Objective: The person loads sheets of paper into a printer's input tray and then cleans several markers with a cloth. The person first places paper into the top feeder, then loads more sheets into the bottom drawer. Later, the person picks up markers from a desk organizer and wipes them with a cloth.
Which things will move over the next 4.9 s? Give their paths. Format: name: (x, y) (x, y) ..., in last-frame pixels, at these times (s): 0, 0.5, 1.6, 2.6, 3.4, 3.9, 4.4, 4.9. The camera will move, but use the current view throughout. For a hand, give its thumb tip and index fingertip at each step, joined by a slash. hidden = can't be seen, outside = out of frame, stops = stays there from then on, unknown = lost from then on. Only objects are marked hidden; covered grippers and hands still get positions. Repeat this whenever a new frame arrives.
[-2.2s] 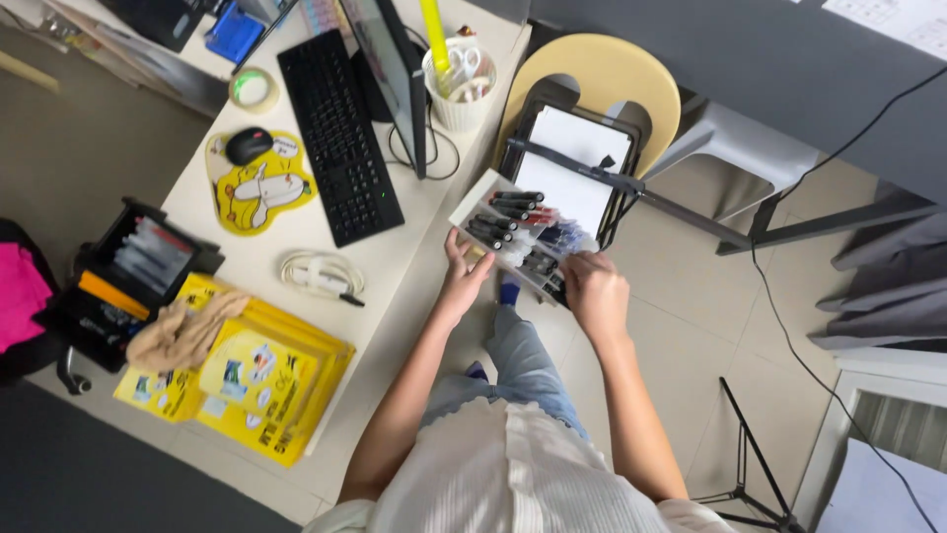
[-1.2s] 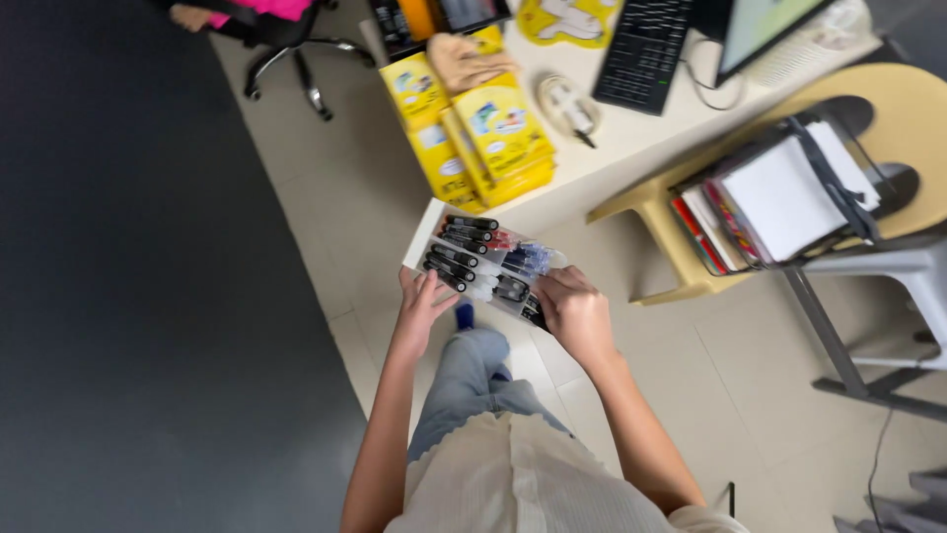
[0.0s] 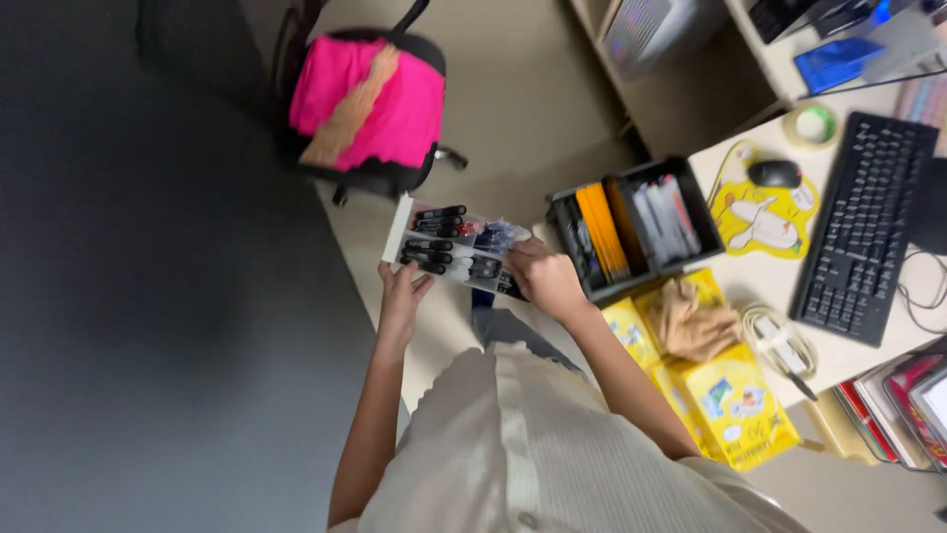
clear plastic pen holder: (456, 249) (527, 92) (782, 202) (751, 264) (754, 277) (791, 266) stops
tan cloth: (692, 323) (692, 323) (692, 323) (692, 323) (705, 334) (777, 288) (824, 227) (734, 236)
left hand: (413, 266)/(397, 253) (480, 94)/(463, 87) (783, 154)/(780, 159) (763, 216)/(761, 211) (787, 223)/(788, 218) (826, 232)/(822, 251) (862, 237)/(855, 258) (782, 249)/(787, 264)
right hand: (510, 267)/(512, 258) (576, 97)/(579, 91) (797, 208)/(801, 209) (743, 287)/(739, 286) (708, 326)/(724, 347) (779, 317)/(765, 323) (805, 293)/(804, 287) (743, 254)/(757, 265)

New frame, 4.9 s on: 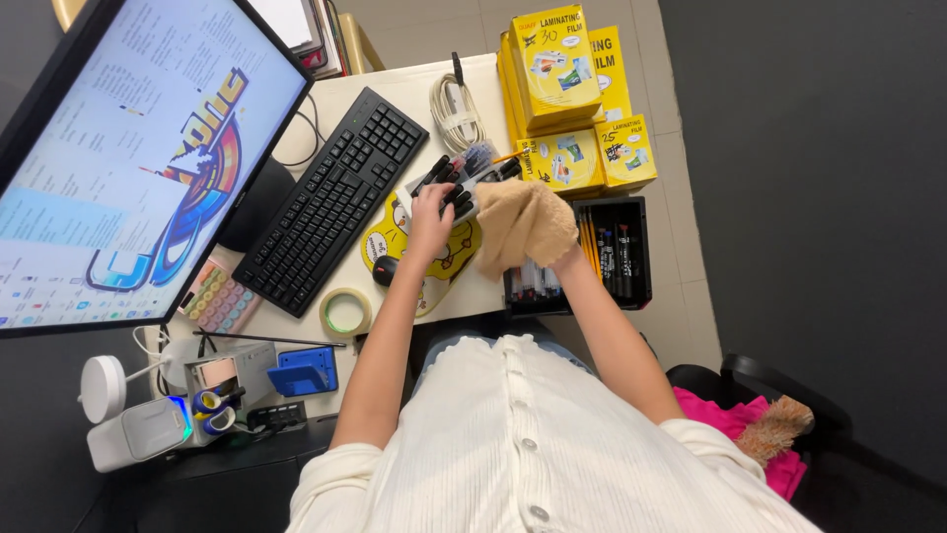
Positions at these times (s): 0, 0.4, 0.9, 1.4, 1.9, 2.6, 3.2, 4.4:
tan cloth: (522, 225) (522, 246) (513, 251) (485, 238) (469, 277) (462, 240) (505, 250) (636, 275)
black marker: hidden hidden (457, 211) (452, 200) (426, 218) (434, 247) (475, 285) (582, 231)
left hand: (452, 204)/(453, 189) (454, 209)/(443, 191) (465, 220)/(452, 213) (467, 209)/(452, 203) (433, 229)/(446, 222) (412, 261)/(426, 280) (468, 293)/(471, 314) (583, 229)/(594, 234)
right hand: (521, 205)/(502, 192) (529, 216)/(502, 216) (520, 226)/(497, 221) (457, 249)/(449, 224) (464, 237)/(441, 218) (458, 251)/(455, 231) (518, 249)/(510, 235) (605, 277)/(623, 251)

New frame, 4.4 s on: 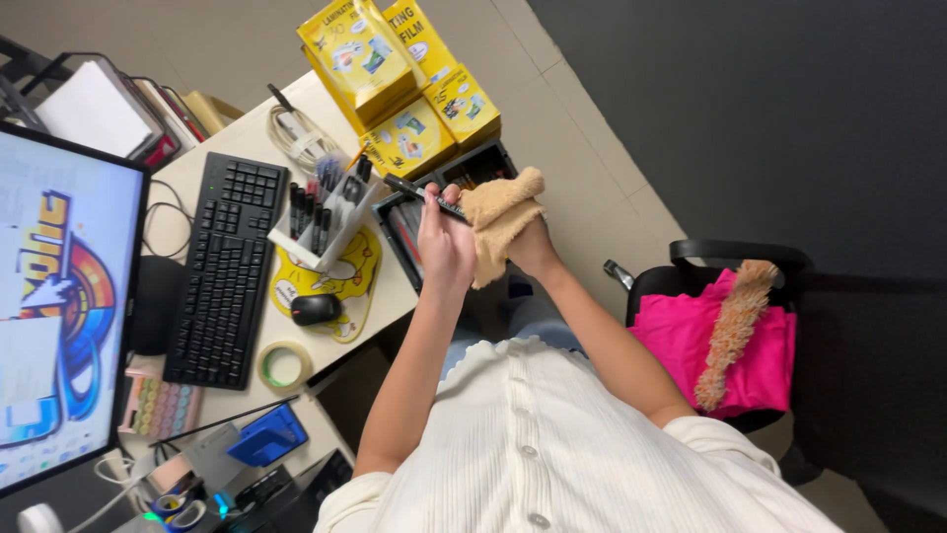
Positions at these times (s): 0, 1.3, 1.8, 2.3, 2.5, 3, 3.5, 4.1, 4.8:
tan cloth: (502, 216) (603, 165) (603, 167) (591, 170) (566, 183) (456, 206) (385, 243) (380, 225) (374, 241)
black marker: (426, 198) (498, 197) hidden hidden hidden hidden hidden hidden hidden
black marker: hidden hidden hidden hidden hidden hidden (319, 226) (390, 276) (329, 218)
left hand: (427, 196)/(437, 196) (510, 209)/(491, 173) (498, 220)/(477, 186) (508, 225)/(484, 190) (510, 225)/(489, 193) (352, 221)/(340, 213) (330, 231)/(314, 225) (391, 304)/(379, 288) (361, 281)/(328, 241)
right hand: (479, 230)/(483, 200) (621, 137)/(597, 136) (615, 138)/(596, 139) (600, 148)/(578, 147) (581, 159)/(551, 153) (467, 191)/(437, 184) (393, 225)/(363, 220) (375, 204)/(357, 204) (357, 237)/(350, 227)

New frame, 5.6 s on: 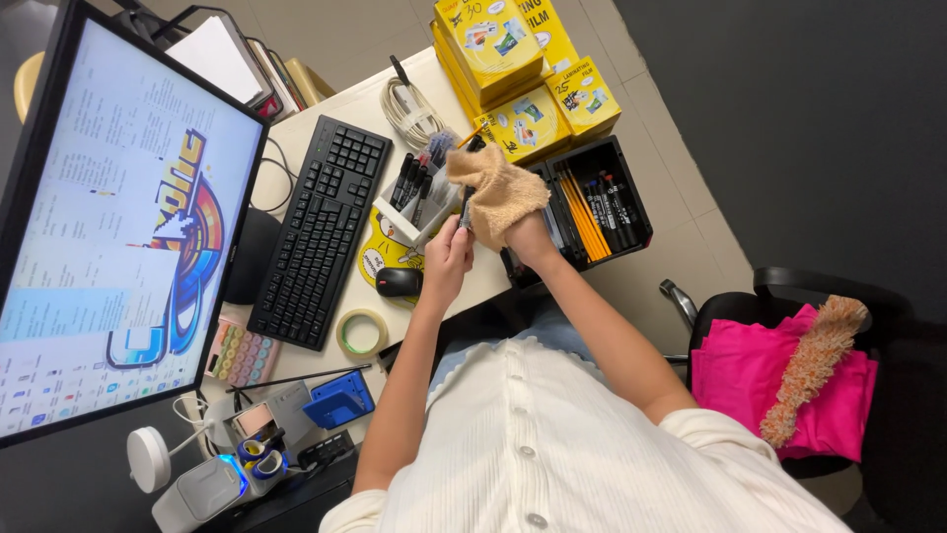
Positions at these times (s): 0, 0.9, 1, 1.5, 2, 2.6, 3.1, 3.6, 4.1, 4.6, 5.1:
tan cloth: (499, 192) (690, 157) (699, 155) (692, 161) (678, 160) (631, 166) (552, 181) (515, 131) (499, 224) (565, 197) (693, 162)
black marker: (466, 212) (598, 202) (599, 202) (610, 199) hidden hidden hidden hidden hidden hidden hidden
yellow pencil: (468, 138) (468, 138) (468, 138) (468, 138) (468, 138) (468, 138) (487, 122) (490, 153) (448, 161) (543, 259) (622, 209)
left hand: (463, 228)/(474, 231) (609, 211)/(594, 204) (614, 220)/(595, 203) (615, 232)/(610, 185) (612, 236)/(590, 204) (555, 213)/(560, 195) (488, 142)/(484, 121) (486, 107)/(471, 110) (412, 110)/(416, 112) (558, 222)/(552, 219) (628, 215)/(618, 205)
right hand: (488, 207)/(492, 184) (730, 134)/(702, 124) (740, 133)/(713, 123) (722, 135)/(696, 130) (704, 133)/(677, 129) (658, 137)/(617, 131) (573, 145)/(539, 141) (518, 159)/(491, 154) (494, 196)/(483, 183) (577, 194)/(569, 180) (719, 137)/(701, 122)

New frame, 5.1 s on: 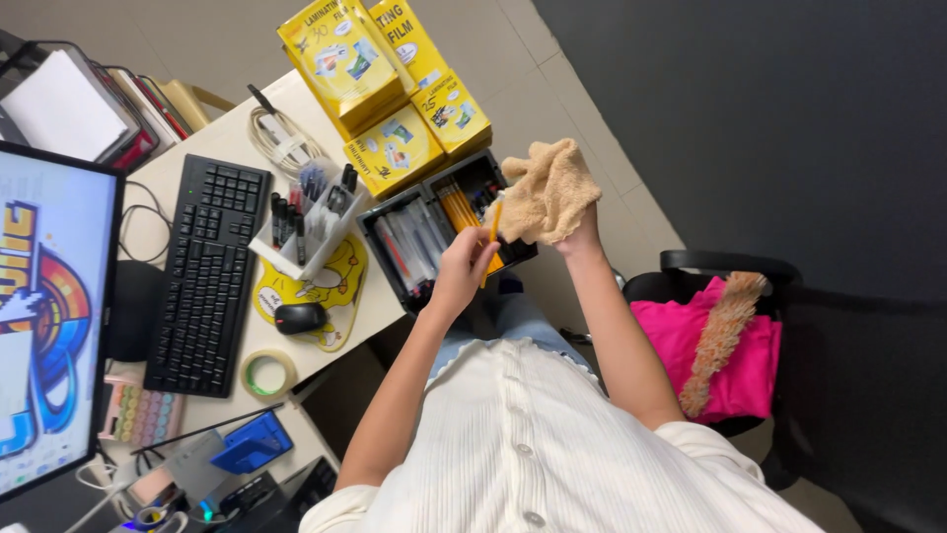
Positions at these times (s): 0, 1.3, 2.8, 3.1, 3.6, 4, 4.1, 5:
tan cloth: (545, 192) (453, 193) (377, 223) (383, 231) (343, 245) (392, 267) (399, 270) (570, 182)
black marker: hidden hidden (376, 285) (377, 286) (350, 282) (370, 259) (357, 245) (480, 209)
left hand: (496, 246)/(487, 236) (407, 223)/(399, 213) (367, 309)/(347, 289) (370, 318)/(353, 290) (359, 291)/(331, 272) (354, 246)/(354, 235) (337, 236)/(335, 229) (485, 195)/(473, 188)
right hand: (562, 168)/(548, 152) (464, 170)/(432, 151) (396, 206)/(373, 204) (397, 201)/(375, 202) (357, 238)/(342, 224) (391, 235)/(368, 229) (406, 230)/(382, 228) (603, 149)/(579, 146)

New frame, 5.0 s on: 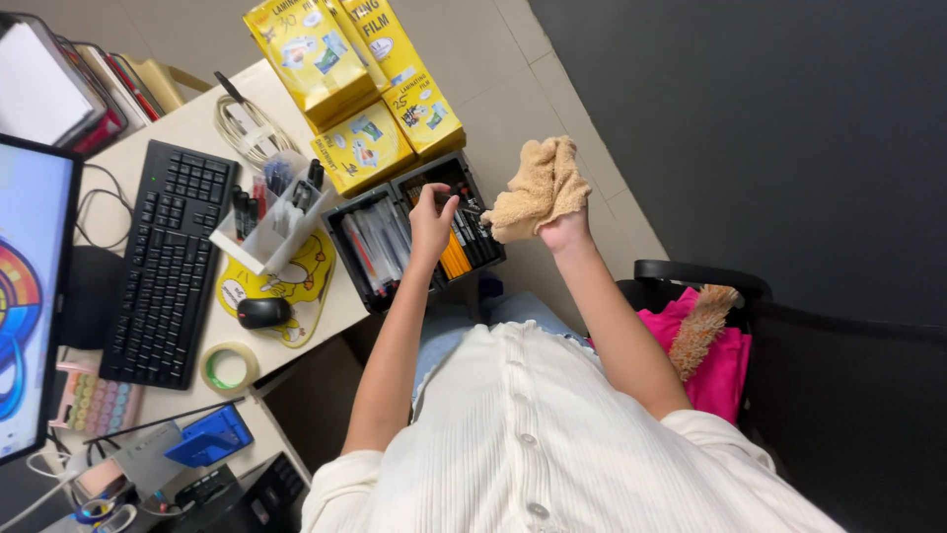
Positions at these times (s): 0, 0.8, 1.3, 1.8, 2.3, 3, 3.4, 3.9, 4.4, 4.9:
tan cloth: (539, 191) (525, 188) (511, 194) (390, 206) (339, 238) (306, 245) (337, 238) (365, 253) (449, 218) (517, 201)
black marker with red tip: hidden hidden hidden hidden (236, 199) (313, 278) (329, 292) (323, 215) (377, 212) (457, 224)
left hand: (456, 198)/(445, 190) (473, 216)/(438, 177) (468, 239)/(450, 195) (286, 218)/(266, 202) (264, 218)/(252, 206) (306, 305)/(291, 301) (317, 321)/(297, 308) (314, 284)/(299, 247) (369, 200)/(374, 198) (465, 232)/(429, 194)
right hand: (572, 160)/(549, 155) (550, 152)/(527, 152) (537, 157)/(510, 153) (417, 163)/(375, 162) (357, 201)/(322, 201) (325, 218)/(302, 216) (346, 203)/(327, 207) (352, 236)/(344, 224) (482, 190)/(465, 181) (534, 175)/(512, 170)

